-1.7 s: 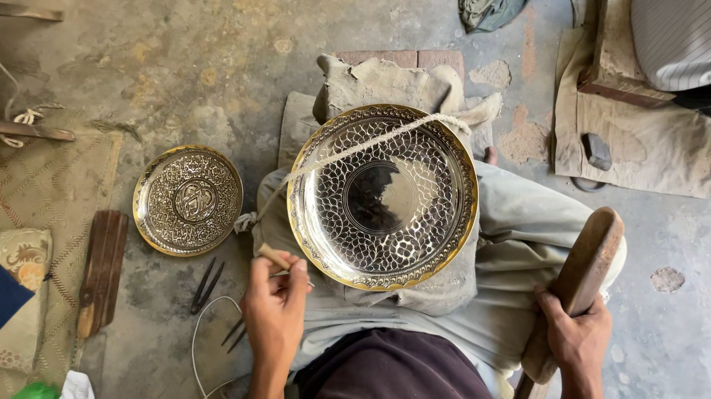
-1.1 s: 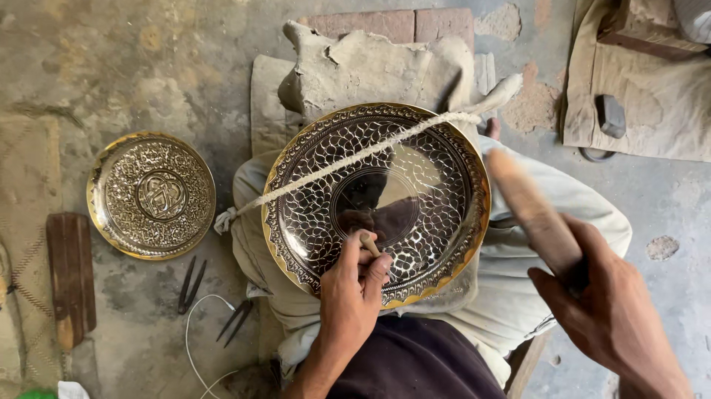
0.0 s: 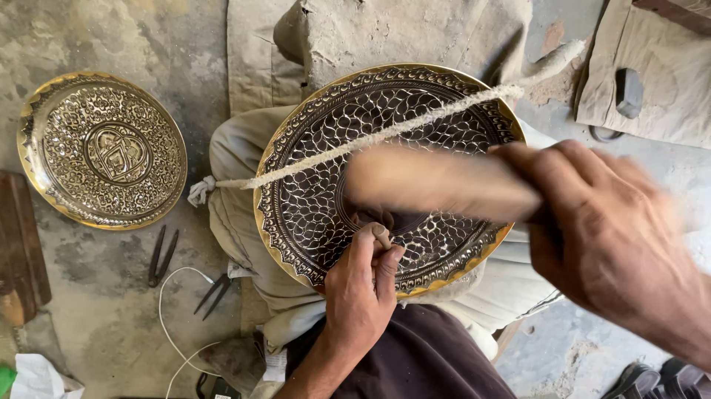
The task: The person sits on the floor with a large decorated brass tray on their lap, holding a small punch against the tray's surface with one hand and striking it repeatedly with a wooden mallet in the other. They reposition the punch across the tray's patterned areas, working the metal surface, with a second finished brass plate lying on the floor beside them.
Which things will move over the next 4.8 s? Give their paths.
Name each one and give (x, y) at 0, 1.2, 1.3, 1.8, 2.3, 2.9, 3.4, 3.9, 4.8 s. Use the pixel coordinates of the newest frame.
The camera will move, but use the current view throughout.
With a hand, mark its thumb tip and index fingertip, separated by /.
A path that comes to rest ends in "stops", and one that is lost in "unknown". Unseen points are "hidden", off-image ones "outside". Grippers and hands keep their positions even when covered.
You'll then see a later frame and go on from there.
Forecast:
long wooden mallet: (539, 194) (535, 225) (538, 215) (535, 224) (536, 235) (536, 242) (555, 242) (532, 215) (550, 203)
small metal punch: (382, 237) (387, 248) (386, 243) hidden hidden hidden (382, 241) (390, 238) (397, 236)
left hand: (399, 247)/(385, 232) (402, 252)/(391, 239) (400, 253)/(390, 238) (399, 256)/(389, 245) (395, 258)/(389, 244) (396, 261)/(390, 253) (401, 248)/(389, 234) (402, 247)/(393, 235) (406, 246)/(400, 228)
right hand: (537, 212)/(512, 146) (557, 229)/(513, 179) (553, 225)/(515, 180) (550, 229)/(517, 175) (573, 249)/(528, 190) (579, 259)/(530, 195) (596, 255)/(562, 193) (570, 234)/(540, 175) (557, 227)/(544, 164)

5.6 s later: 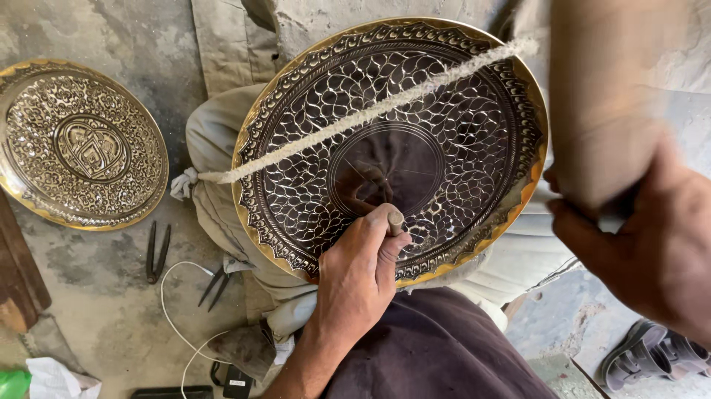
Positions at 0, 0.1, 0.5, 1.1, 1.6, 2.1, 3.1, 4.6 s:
long wooden mallet: (609, 122) (557, 187) (562, 192) (581, 215) (562, 194) (559, 189) (582, 238) (543, 212)
small metal punch: (396, 223) (397, 225) (395, 224) (366, 229) (377, 224) (383, 219) (357, 221) (381, 231)
left hand: (406, 232)/(399, 215) (406, 232)/(399, 214) (404, 235)/(399, 215) (388, 236)/(380, 220) (393, 228)/(384, 213) (394, 229)/(388, 214) (384, 227)/(376, 207) (393, 236)/(381, 224)
right hand: (564, 194)/(560, 142) (578, 198)/(556, 143) (569, 200)/(549, 156) (591, 227)/(569, 170) (564, 198)/(544, 155) (549, 198)/(530, 153) (588, 251)/(583, 201) (560, 225)/(549, 161)

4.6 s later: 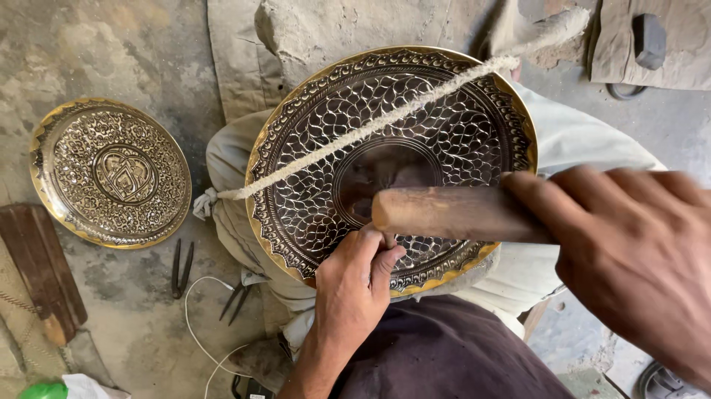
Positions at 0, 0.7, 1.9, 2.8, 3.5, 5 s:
long wooden mallet: (544, 215) (535, 229) (543, 204) (541, 207) (537, 218) (567, 215)
right hand: (564, 227)/(546, 165) (562, 236)/(531, 184) (557, 213)/(531, 164) (560, 219)/(536, 170) (548, 231)/(536, 182) (546, 241)/(538, 182)

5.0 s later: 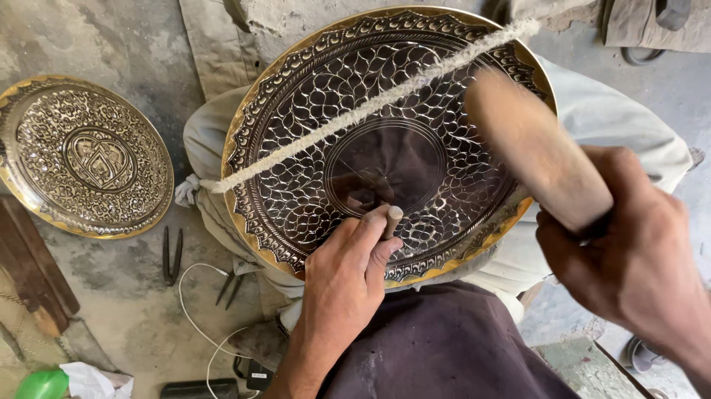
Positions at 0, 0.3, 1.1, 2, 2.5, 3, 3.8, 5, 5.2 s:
long wooden mallet: (578, 194) (547, 231) (609, 200) (636, 160) (610, 142) (579, 147) (598, 151) (590, 201) (591, 208)
small metal punch: (392, 221) (393, 229) (324, 210) (364, 190) (364, 193) (364, 195) (341, 179) (421, 181) (423, 185)
left hand: (398, 238)/(391, 208) (393, 243)/(390, 217) (358, 227)/(339, 199) (387, 199)/(368, 194) (387, 201)/(370, 198) (387, 203)/(370, 196) (364, 198)/(349, 175) (407, 205)/(418, 172) (408, 209)/(423, 174)
right hand: (554, 222)/(548, 158) (562, 245)/(558, 194) (575, 200)/(587, 200) (552, 152)/(525, 108) (520, 143)/(514, 107) (514, 153)/(513, 118) (577, 193)/(617, 135) (562, 229)/(601, 179) (554, 237)/(607, 179)

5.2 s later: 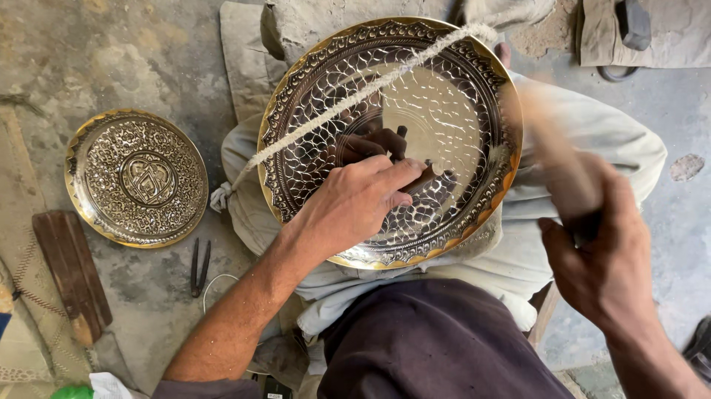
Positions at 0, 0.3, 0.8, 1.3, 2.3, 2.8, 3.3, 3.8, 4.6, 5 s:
long wooden mallet: (573, 188) (582, 190) (571, 222) (546, 246) (539, 252) (608, 244) (602, 220) (571, 179) (540, 154) (554, 151)
small metal punch: (422, 177) (429, 177) (434, 184) (432, 191) (435, 197) (247, 202) (287, 257) (387, 193) (397, 200) (401, 204)
left hand: (411, 200)/(421, 167) (409, 203)/(422, 170) (408, 206)/(426, 174) (407, 208)/(426, 182) (397, 209)/(427, 188) (283, 215)/(262, 198) (321, 258)/(300, 255) (411, 202)/(395, 183) (417, 209)/(404, 203) (418, 209)/(405, 200)
right hand: (546, 220)/(582, 161) (533, 236)/(580, 179) (551, 252)/(595, 192) (551, 275)/(556, 207) (545, 276)/(549, 220) (563, 260)/(582, 266) (561, 238)/(581, 239) (574, 201)/(583, 151) (563, 160)/(518, 115) (562, 171)/(528, 108)

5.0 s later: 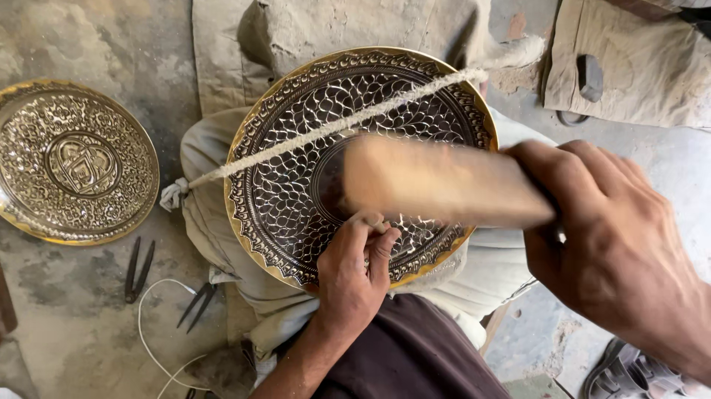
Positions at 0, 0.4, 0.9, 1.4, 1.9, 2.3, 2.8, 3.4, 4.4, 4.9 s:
long wooden mallet: (533, 197) (527, 208) (525, 195) (513, 191) (535, 179) (527, 196) (529, 197) (529, 193) (521, 195) (548, 198)
right hand: (537, 216)/(515, 153) (555, 213)/(504, 172) (541, 198)/(500, 166) (528, 204)/(506, 148) (534, 203)/(509, 135) (537, 212)/(496, 168) (534, 212)/(510, 159) (523, 211)/(504, 148) (525, 210)/(495, 156) (542, 206)/(498, 171)

